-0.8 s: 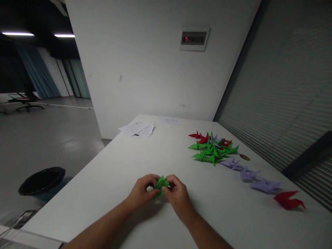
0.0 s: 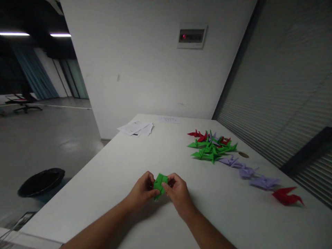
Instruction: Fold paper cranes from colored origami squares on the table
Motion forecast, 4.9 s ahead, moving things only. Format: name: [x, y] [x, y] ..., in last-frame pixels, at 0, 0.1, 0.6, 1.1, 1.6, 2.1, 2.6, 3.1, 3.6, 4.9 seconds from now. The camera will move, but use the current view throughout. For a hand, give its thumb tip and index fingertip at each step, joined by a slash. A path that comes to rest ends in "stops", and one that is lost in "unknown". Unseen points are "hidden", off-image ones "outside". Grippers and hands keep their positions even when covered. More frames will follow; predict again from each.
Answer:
green origami paper crane: [160, 185] [160, 185] [158, 187] [155, 192] [155, 193] [154, 192] [155, 188] [157, 185] [156, 186] [159, 188]
left hand: [161, 192]/[152, 184] [161, 192]/[152, 184] [158, 188]/[156, 173] [157, 182]/[155, 182] [158, 182]/[151, 182] [160, 185]/[157, 186] [157, 186]/[159, 175] [156, 188]/[157, 177] [156, 188]/[154, 181] [160, 194]/[155, 186]
right hand: [162, 182]/[166, 183] [162, 182]/[168, 183] [160, 183]/[166, 183] [156, 189]/[156, 180] [157, 186]/[162, 190] [158, 188]/[159, 183] [158, 195]/[157, 187] [154, 217]/[155, 181] [164, 198]/[153, 182] [159, 194]/[161, 183]

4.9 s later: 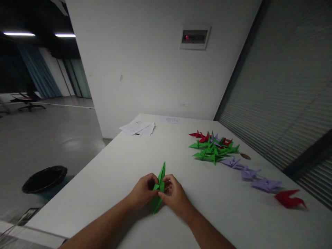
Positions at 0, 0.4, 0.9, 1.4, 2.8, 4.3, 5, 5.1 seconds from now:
left hand: [161, 193]/[156, 186] [162, 187]/[156, 184] [162, 190]/[156, 184] [163, 190]/[156, 185] [158, 184]/[154, 176] [159, 183]/[154, 184] [160, 187]/[156, 180] [158, 183]/[154, 177]
right hand: [159, 194]/[162, 183] [161, 191]/[165, 185] [162, 188]/[163, 178] [162, 185]/[164, 182] [161, 184]/[161, 182] [163, 180]/[168, 187] [167, 177]/[170, 184] [166, 178]/[168, 183]

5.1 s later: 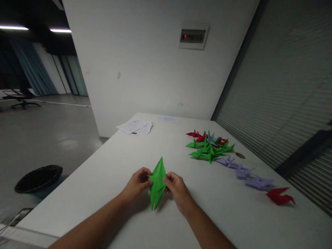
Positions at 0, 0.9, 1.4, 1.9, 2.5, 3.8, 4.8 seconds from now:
green origami paper crane: [158, 183] [155, 177] [153, 179] [155, 186] [151, 196] [151, 176] [152, 188]
left hand: [154, 182]/[151, 176] [150, 178]/[150, 176] [147, 174]/[151, 174] [153, 183]/[153, 184] [154, 179]/[151, 183] [143, 177]/[145, 168] [143, 181]/[145, 166]
right hand: [162, 177]/[165, 182] [160, 183]/[162, 183] [162, 184]/[158, 185] [161, 180]/[164, 174] [158, 182]/[161, 189] [167, 177]/[171, 173] [165, 181]/[159, 179]

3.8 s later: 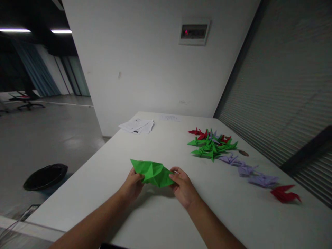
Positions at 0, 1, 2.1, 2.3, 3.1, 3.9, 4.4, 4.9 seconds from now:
green origami paper crane: [153, 174] [154, 185] [157, 185] [156, 181] [145, 172] [121, 154] [128, 151] [128, 151]
left hand: [146, 175]/[147, 166] [146, 179]/[147, 164] [148, 172]/[144, 156] [146, 167]/[140, 156] [151, 184]/[153, 173] [139, 161]/[138, 155] [158, 171]/[156, 171] [180, 208]/[176, 206]
right hand: [170, 175]/[173, 171] [167, 178]/[162, 177] [171, 171]/[170, 169] [172, 171]/[174, 166] [170, 176]/[172, 171] [167, 179]/[167, 177] [191, 147]/[188, 151] [199, 142]/[201, 141]

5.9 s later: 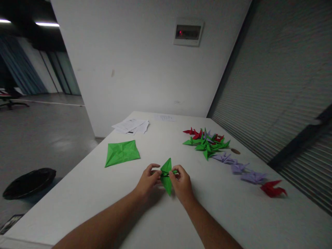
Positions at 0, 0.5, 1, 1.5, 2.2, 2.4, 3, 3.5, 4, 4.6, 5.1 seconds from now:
green origami paper crane: [168, 174] [169, 170] [168, 170] [167, 179] [165, 171] [164, 172] [159, 181] [162, 179] [165, 174] stops
left hand: [162, 171]/[160, 167] [159, 168]/[157, 167] [158, 168]/[155, 169] [165, 175]/[165, 179] [162, 174]/[157, 165] [163, 176]/[155, 165] [166, 179]/[161, 173] [166, 188]/[165, 176] [159, 177]/[159, 173] [163, 179]/[162, 170] [162, 173]/[155, 166]
right hand: [170, 172]/[171, 173] [175, 168]/[178, 168] [175, 167]/[178, 167] [169, 178]/[169, 176] [173, 169]/[177, 170] [171, 172]/[173, 169] [167, 181]/[161, 176] [169, 182]/[163, 177] [169, 174]/[170, 176] [166, 178]/[167, 180] [166, 177]/[170, 178]

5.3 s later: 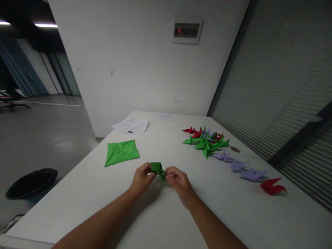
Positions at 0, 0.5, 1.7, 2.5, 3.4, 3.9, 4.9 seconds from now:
green origami paper crane: [158, 171] [161, 179] [165, 184] [162, 176] [160, 168] [162, 165] [168, 173]
left hand: [159, 172]/[156, 172] [160, 184]/[155, 182] [162, 181]/[155, 178] [157, 167]/[154, 170] [148, 160]/[147, 166] [145, 161]/[140, 165] [150, 163]/[144, 163]
right hand: [166, 177]/[167, 178] [166, 182]/[167, 176] [165, 173]/[171, 178] [173, 167]/[176, 169] [176, 167]/[180, 168] [180, 165]/[184, 161] [182, 169]/[181, 155]

